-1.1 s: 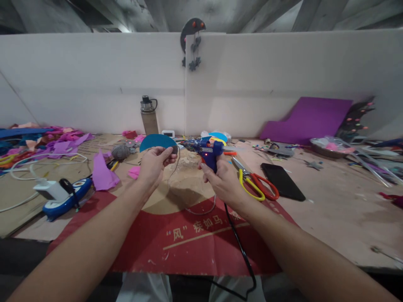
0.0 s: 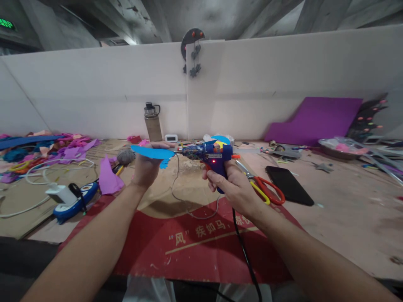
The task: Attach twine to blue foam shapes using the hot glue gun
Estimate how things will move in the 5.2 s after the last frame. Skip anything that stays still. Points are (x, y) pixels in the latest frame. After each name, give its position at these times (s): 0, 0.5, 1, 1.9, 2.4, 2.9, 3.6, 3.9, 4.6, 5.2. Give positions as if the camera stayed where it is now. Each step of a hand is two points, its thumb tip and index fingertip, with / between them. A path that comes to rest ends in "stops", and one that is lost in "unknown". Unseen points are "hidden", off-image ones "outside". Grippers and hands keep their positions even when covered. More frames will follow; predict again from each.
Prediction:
blue hot glue gun: (213, 154) (215, 153) (215, 154) (216, 154) (215, 153) (217, 173) hidden hidden hidden hidden
blue foam crescent: (153, 152) (153, 151) (153, 150) (153, 149) (148, 139) (160, 141) (169, 143) (172, 144) (187, 148) (196, 142)
length of grey twine: (181, 201) (181, 201) (181, 201) (181, 200) (179, 201) (184, 204) (212, 214) (212, 215) (214, 212) (214, 212)
left hand: (173, 151)/(166, 148) (171, 152)/(167, 148) (171, 152)/(166, 148) (171, 151)/(167, 149) (167, 146)/(164, 148) (176, 150)/(171, 154) (181, 153)/(175, 158) (182, 154)/(176, 159) (187, 157)/(185, 161) (188, 161)/(185, 161)
right hand: (208, 171)/(207, 170) (210, 170)/(209, 170) (210, 171)/(209, 171) (210, 171)/(210, 171) (211, 166)/(210, 167) (214, 162)/(224, 166) (191, 152)/(191, 156) (192, 152)/(192, 156) (190, 156)/(190, 160) (191, 156)/(193, 159)

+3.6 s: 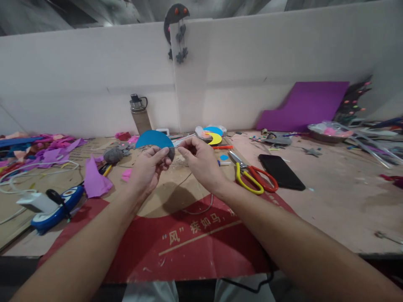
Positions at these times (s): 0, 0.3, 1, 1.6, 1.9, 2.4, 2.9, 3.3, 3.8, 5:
blue hot glue gun: hidden hidden hidden hidden hidden hidden hidden hidden (217, 164) (209, 150)
blue foam crescent: (155, 138) (158, 139) (175, 143) (184, 135) (185, 135) (185, 133) (187, 133) (188, 132) (166, 129) (150, 122)
length of grey twine: (205, 211) (205, 211) (207, 208) (207, 208) (204, 210) (202, 211) (202, 212) (202, 212) (197, 211) (167, 210)
left hand: (169, 148)/(163, 154) (170, 149)/(164, 155) (176, 152)/(174, 156) (177, 156)/(174, 156) (177, 155)/(173, 156) (176, 154)/(173, 155) (175, 152)/(172, 156) (176, 153)/(175, 152) (160, 146)/(156, 147) (146, 141)/(144, 144)
right hand: (180, 147)/(180, 150) (181, 146)/(181, 150) (178, 151)/(179, 155) (180, 150)/(182, 154) (183, 148)/(186, 152) (185, 145)/(185, 152) (185, 147)/(188, 155) (185, 146)/(188, 154) (178, 155)/(178, 162) (209, 161)/(209, 163)

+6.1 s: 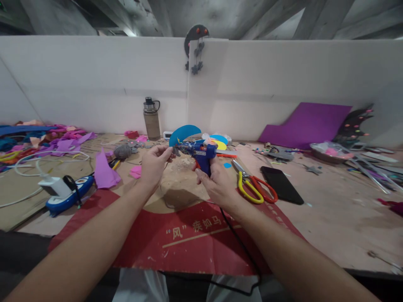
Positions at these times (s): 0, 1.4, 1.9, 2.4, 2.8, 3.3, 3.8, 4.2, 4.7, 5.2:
blue hot glue gun: (201, 153) (206, 152) (205, 153) (207, 152) (204, 153) (207, 152) (211, 150) (211, 158) (214, 167) (214, 167)
blue foam crescent: (182, 133) (180, 131) (181, 131) (180, 130) (181, 130) (180, 130) (181, 129) (183, 133) (188, 139) (188, 134)
length of grey twine: (171, 206) (170, 207) (170, 207) (170, 207) (170, 207) (170, 207) (170, 207) (170, 207) (166, 189) (195, 191)
right hand: (197, 169)/(196, 158) (199, 166)/(199, 162) (198, 168)/(199, 162) (200, 166)/(201, 162) (197, 169)/(196, 164) (200, 166)/(201, 164) (202, 164)/(204, 161) (207, 167)/(208, 168) (182, 162)/(190, 154) (189, 150)/(189, 152)

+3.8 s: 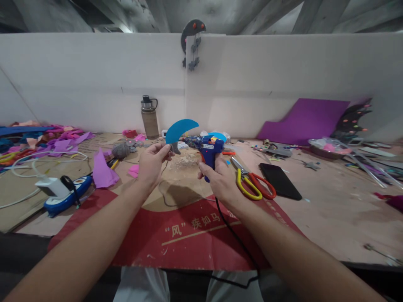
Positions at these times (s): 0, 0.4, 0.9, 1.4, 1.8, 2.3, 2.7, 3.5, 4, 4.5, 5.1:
blue hot glue gun: (209, 148) (209, 156) (210, 166) stops
blue foam crescent: (179, 128) (181, 131) (186, 137) (186, 132) (189, 131) (190, 132) (185, 140) (167, 146) (170, 148) (169, 148) (151, 136)
length of grey twine: (169, 206) (169, 205) (165, 188) (194, 189) (195, 188) (195, 187) (195, 188) (194, 189) (196, 190) (195, 190) (175, 168)
left hand: (172, 145)/(170, 147) (171, 146)/(170, 147) (170, 149)/(171, 148) (176, 147)/(173, 148) (178, 148)/(175, 149) (178, 149)/(176, 149) (181, 149)/(178, 151) (178, 147)/(182, 149) (179, 152)/(178, 155) (181, 153)/(178, 153) (162, 140)/(158, 143)
right hand: (201, 162)/(202, 159) (206, 165)/(206, 166) (180, 160)/(188, 152) (187, 148)/(187, 150) (189, 146)/(187, 149) (188, 146)/(187, 150) (185, 149)/(184, 153) (185, 153)/(185, 151) (186, 152)/(187, 154) (185, 152)/(188, 151) (178, 178)/(180, 188)

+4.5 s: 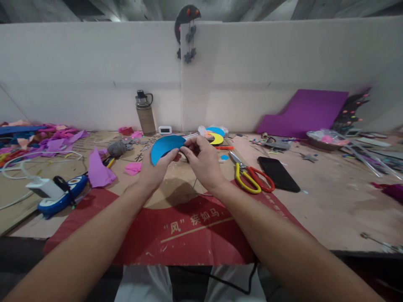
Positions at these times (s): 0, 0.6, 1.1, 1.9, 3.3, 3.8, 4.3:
blue hot glue gun: (207, 162) (207, 162) (207, 162) (212, 145) hidden (197, 141) (197, 141)
blue foam crescent: (165, 144) (145, 133) (115, 131) (145, 135) (150, 136) stops
length of grey twine: (193, 186) (172, 165) (176, 178) (154, 170) (159, 169) stops
left hand: (177, 149)/(175, 150) (157, 136)/(154, 140) (121, 133)/(118, 135) (157, 137)/(153, 139) (163, 140)/(159, 142) stops
right hand: (182, 148)/(184, 147) (175, 175)/(178, 185) (185, 193)/(183, 206) (212, 158)/(213, 156) unknown

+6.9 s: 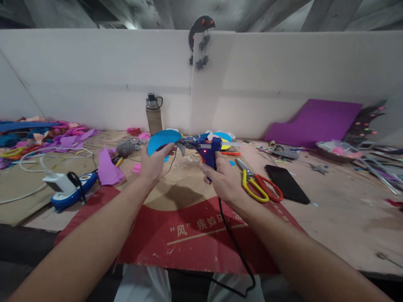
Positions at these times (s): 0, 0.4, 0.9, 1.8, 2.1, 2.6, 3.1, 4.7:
blue hot glue gun: (208, 147) (213, 144) (212, 156) (217, 166) hidden hidden hidden hidden
blue foam crescent: (162, 138) (163, 138) (165, 139) (170, 140) (168, 139) (175, 141) (176, 141) (180, 143)
length of grey twine: (168, 170) (168, 171) (170, 171) (172, 186) (169, 207) (166, 215) (166, 216) (203, 182)
left hand: (174, 142)/(171, 143) (174, 143)/(172, 144) (175, 144)/(172, 146) (180, 146)/(178, 148) (178, 146)/(176, 148) (185, 149)/(182, 152) (186, 150)/(182, 151) (191, 154)/(185, 157)
right hand: (201, 163)/(199, 152) (205, 158)/(209, 153) (209, 162)/(209, 164) (179, 161)/(189, 160) (187, 155)/(192, 153) (198, 146)/(198, 151) (198, 146)/(198, 152) (197, 150)/(198, 157)

